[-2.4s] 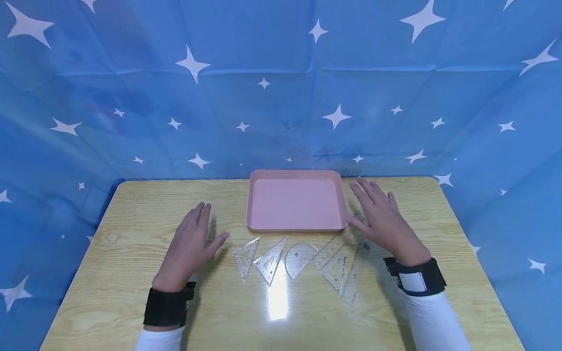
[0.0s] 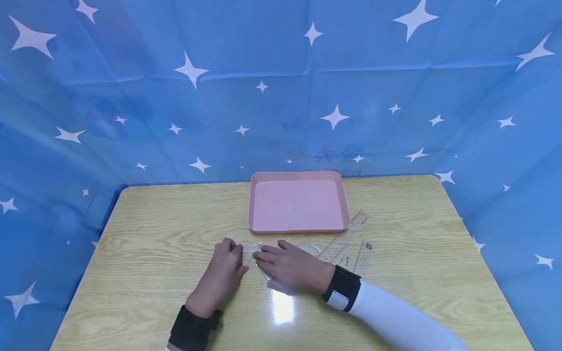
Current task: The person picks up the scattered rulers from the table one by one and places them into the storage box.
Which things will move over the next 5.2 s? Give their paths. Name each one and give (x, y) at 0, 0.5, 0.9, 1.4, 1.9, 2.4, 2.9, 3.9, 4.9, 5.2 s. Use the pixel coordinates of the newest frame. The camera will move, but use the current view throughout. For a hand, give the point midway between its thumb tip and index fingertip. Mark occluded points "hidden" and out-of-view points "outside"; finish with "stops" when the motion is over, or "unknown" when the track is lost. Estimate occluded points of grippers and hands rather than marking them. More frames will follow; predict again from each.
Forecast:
left hand: (245, 259) (244, 259) (241, 258) (239, 255) (240, 254) (240, 255) (240, 254) (240, 251) (245, 247) (249, 245)
right hand: (260, 270) (253, 268) (253, 266) (253, 268) (252, 263) (253, 259) (253, 259) (254, 255) (254, 248) (258, 242)

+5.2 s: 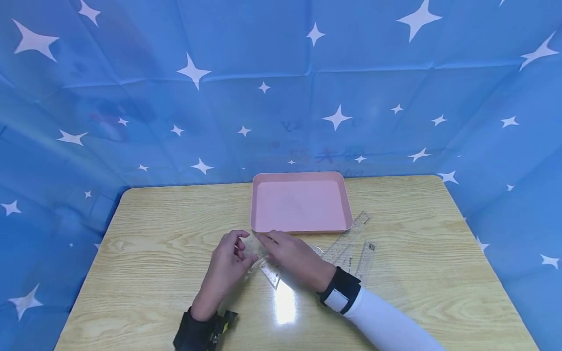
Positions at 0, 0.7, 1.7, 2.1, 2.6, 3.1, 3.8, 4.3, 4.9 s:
small clear triangle ruler: (251, 250) (263, 231) (272, 203) (274, 197) stops
left hand: (252, 246) (259, 230) (266, 203) (268, 197) stops
right hand: (260, 243) (270, 229) (281, 202) (283, 195) (282, 190) (282, 191) (296, 194) (307, 201) (309, 209)

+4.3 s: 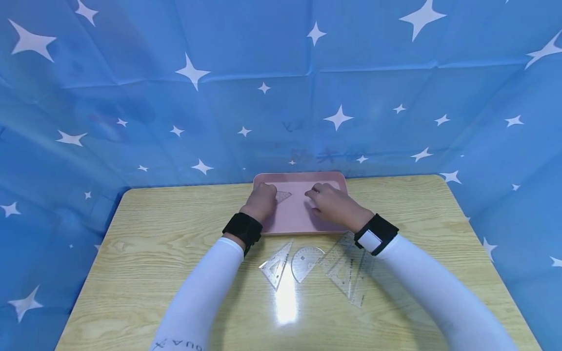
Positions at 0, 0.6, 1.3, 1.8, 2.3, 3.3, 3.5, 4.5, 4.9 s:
left hand: (274, 197) (270, 198) (269, 207) (269, 224) (270, 249) (278, 267) (277, 269) (271, 264) (272, 267)
right hand: (308, 201) (310, 210) (306, 229) (295, 250) (290, 260) (289, 265) (289, 266) (283, 257) (282, 252)

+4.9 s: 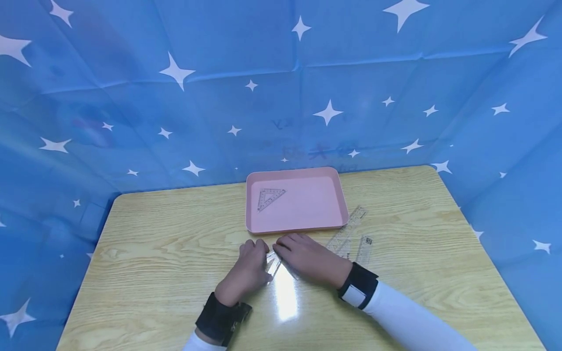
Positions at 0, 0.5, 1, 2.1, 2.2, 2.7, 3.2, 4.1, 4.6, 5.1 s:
long clear triangle ruler: (272, 261) (273, 263) (274, 263) (272, 264) (271, 263) (273, 247) (274, 225) (279, 205) (276, 199) (276, 193)
left hand: (268, 266) (269, 266) (269, 262) (266, 253) (266, 253) (268, 242) (269, 226) (273, 206) (271, 201) (271, 197)
right hand: (277, 250) (276, 250) (278, 249) (278, 249) (279, 250) (284, 241) (284, 223) (283, 202) (287, 199) (297, 214)

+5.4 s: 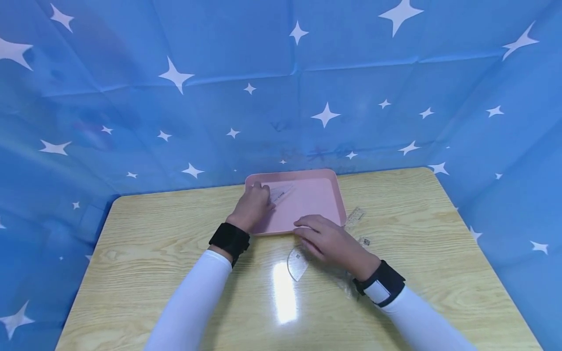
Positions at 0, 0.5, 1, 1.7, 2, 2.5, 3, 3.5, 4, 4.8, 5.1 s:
left hand: (269, 199) (266, 199) (269, 201) (265, 198) (259, 203) (268, 215) (281, 247) (290, 265) (291, 271) (293, 265) (292, 265)
right hand: (296, 235) (299, 253) (301, 253) (298, 259) stops

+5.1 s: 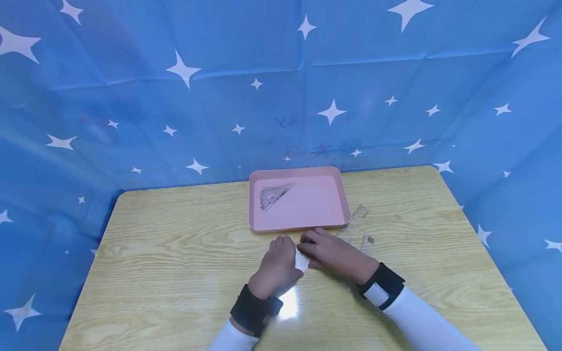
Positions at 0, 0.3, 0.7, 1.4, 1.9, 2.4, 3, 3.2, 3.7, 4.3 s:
clear semicircular protractor: (302, 258) (301, 258) (299, 257) (297, 257) (297, 255) (296, 254) (298, 254) (298, 251) (296, 244) (292, 233)
left hand: (296, 262) (295, 259) (294, 260) (292, 257) (292, 257) (294, 253) (294, 254) (293, 252) (293, 244) (288, 229)
right hand: (301, 254) (300, 253) (299, 253) (297, 253) (298, 252) (299, 252) (299, 249) (299, 248) (298, 239) (291, 229)

